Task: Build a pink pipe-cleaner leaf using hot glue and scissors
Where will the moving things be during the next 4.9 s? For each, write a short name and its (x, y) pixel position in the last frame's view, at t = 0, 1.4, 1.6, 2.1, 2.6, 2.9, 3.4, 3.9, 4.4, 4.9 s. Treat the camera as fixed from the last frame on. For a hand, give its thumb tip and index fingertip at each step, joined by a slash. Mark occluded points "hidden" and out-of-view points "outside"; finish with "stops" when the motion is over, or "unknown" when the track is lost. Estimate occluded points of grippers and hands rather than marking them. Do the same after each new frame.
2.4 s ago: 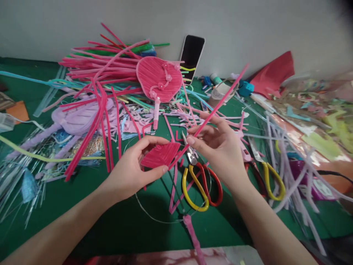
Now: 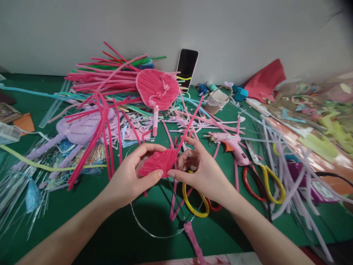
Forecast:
pink pipe-cleaner leaf on wire hoop: (159, 162) (159, 162) (160, 162) (160, 163) (161, 164) (160, 166) (154, 176) (169, 192) (179, 171) hidden
long pink pipe cleaner: (190, 124) (189, 124) (189, 126) (189, 124) (192, 121) (186, 123) (223, 77) hidden hidden hidden
left hand: (165, 169)/(164, 152) (168, 170)/(166, 151) (169, 171)/(164, 149) (170, 170)/(165, 154) (170, 172)/(167, 155) (169, 173)/(168, 157) (166, 188)/(171, 159) (179, 198)/(187, 166) (179, 183)/(186, 152) unknown
right hand: (168, 171)/(179, 140) (169, 169)/(177, 141) (178, 152)/(178, 144) (182, 148)/(178, 144) (182, 154)/(179, 152) (181, 156)/(176, 152) (188, 172)/(198, 155) unknown

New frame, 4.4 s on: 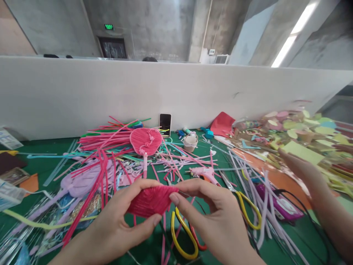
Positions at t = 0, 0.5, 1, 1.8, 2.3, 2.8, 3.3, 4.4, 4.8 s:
pink pipe-cleaner leaf on wire hoop: (153, 200) (143, 154) (121, 164) (137, 187) (140, 187) (140, 188) (144, 191) (142, 193) (141, 193)
long pink pipe cleaner: (161, 177) (151, 192) (141, 196) (131, 199) (136, 199) (164, 208) (166, 225) (165, 224) (162, 224)
pink hot glue gun: (207, 174) (207, 174) (207, 174) (207, 174) (207, 174) (203, 175) (217, 168) (178, 188) (177, 189)
left hand: (156, 211)/(159, 189) (150, 171)/(151, 138) (119, 180)/(121, 186) (133, 189)/(136, 198) (136, 187)/(138, 198) (136, 191)/(140, 195) (139, 198)/(142, 192) stops
right hand: (173, 193)/(172, 194) (161, 149)/(160, 156) (112, 198)/(111, 187) (143, 209)/(135, 204) (155, 204)/(141, 198) (192, 175)/(205, 181) (209, 172)/(222, 170) (179, 197)/(188, 195) (179, 197)/(188, 195)

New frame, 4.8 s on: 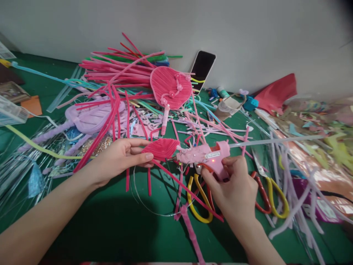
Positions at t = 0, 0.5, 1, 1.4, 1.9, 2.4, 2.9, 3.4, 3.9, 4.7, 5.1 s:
pink pipe-cleaner leaf on wire hoop: (162, 149) (162, 149) (162, 149) (162, 149) (162, 147) (163, 148) (164, 148) (164, 149) (163, 150) (161, 158) (161, 161)
long pink pipe cleaner: (188, 191) (189, 191) (189, 191) (188, 191) (186, 181) (203, 169) (203, 167) (202, 167) (200, 169) (198, 176) (201, 172)
pink hot glue gun: (207, 155) (207, 156) (207, 156) (224, 148) (231, 149) stops
left hand: (159, 157)/(161, 147) (159, 156)/(162, 146) (160, 156)/(162, 147) (159, 156)/(159, 147) (159, 153)/(158, 146) (157, 150)/(161, 148) (157, 153)/(161, 147) (156, 154)/(157, 146) (158, 155)/(155, 148) (167, 169)/(156, 152) (169, 172)/(163, 156)
right hand: (207, 166)/(223, 167) (207, 166)/(223, 167) (207, 167)/(223, 168) (215, 158)/(235, 157) (187, 189)/(189, 177) (207, 174)/(184, 166) (202, 170)/(183, 163) (203, 171)/(183, 165) (200, 172)/(182, 166) (197, 179)/(181, 174) (198, 175)/(182, 175)

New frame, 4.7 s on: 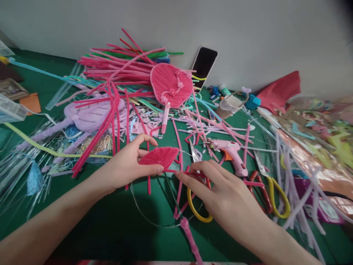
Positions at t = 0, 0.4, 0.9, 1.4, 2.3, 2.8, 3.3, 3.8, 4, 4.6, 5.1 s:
pink pipe-cleaner leaf on wire hoop: (161, 157) (160, 160) (160, 161) (160, 161) (164, 176) (161, 166) (162, 166) (162, 168) (166, 168) (170, 166) (177, 165)
long pink pipe cleaner: (199, 175) (201, 171) (212, 148) (209, 140) (197, 144) (186, 161) (175, 176) (165, 190) (165, 188) (166, 192) (170, 193)
left hand: (167, 168)/(156, 150) (168, 171)/(163, 154) (168, 172)/(169, 154) (168, 172)/(169, 154) (165, 190)/(171, 166) (165, 178)/(166, 156) (169, 180)/(172, 156) (167, 183)/(174, 156) (167, 187)/(174, 153) (167, 186)/(168, 165) (157, 173)/(156, 175)
right hand: (197, 178)/(181, 173) (198, 175)/(182, 174) (194, 155)/(179, 165) (192, 146)/(179, 155) (197, 176)/(192, 176) (213, 162)/(205, 153) (188, 164)/(186, 160) (182, 170)/(185, 166) (187, 167)/(187, 164) (184, 174)/(185, 175) (189, 170)/(190, 174)

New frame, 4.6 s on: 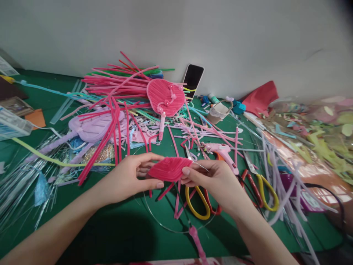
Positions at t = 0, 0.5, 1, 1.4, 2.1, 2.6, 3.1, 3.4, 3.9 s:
pink pipe-cleaner leaf on wire hoop: (169, 169) (175, 167) (168, 167) (164, 169) (168, 160) (123, 147) (143, 149) (151, 149) (152, 151)
long pink pipe cleaner: (166, 191) (170, 192) (165, 194) (162, 196) (164, 187) (163, 177) (162, 167) (164, 167) (167, 165)
left hand: (167, 186)/(167, 168) (157, 176)/(157, 178) (164, 178)/(161, 177) (169, 182)/(164, 173) (164, 168)/(163, 156) (113, 141)/(145, 168) (140, 163)/(149, 174) (152, 164)/(148, 165) (154, 166)/(151, 167)
right hand: (180, 173)/(182, 176) (185, 170)/(186, 174) (178, 171)/(180, 176) (174, 171)/(176, 176) (179, 163)/(184, 169) (97, 204)/(135, 175) (172, 214)/(162, 205) (178, 180)/(173, 174) (171, 164)/(165, 163)

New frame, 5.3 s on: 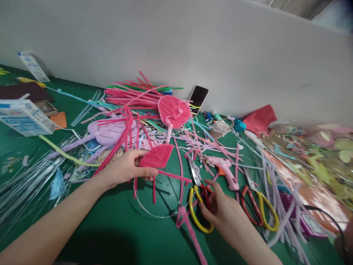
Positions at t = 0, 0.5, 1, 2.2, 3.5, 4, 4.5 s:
long pink pipe cleaner: (174, 176) (174, 169) (176, 162) (176, 170) hidden hidden hidden
scissors with one yellow and one red handle: (200, 191) (233, 206) hidden (185, 206) (208, 202) stops
left hand: (160, 176)/(157, 168) (161, 174)/(156, 166) (161, 168)/(155, 166) stops
right hand: (202, 199)/(202, 183) (222, 210)/(221, 191) unknown

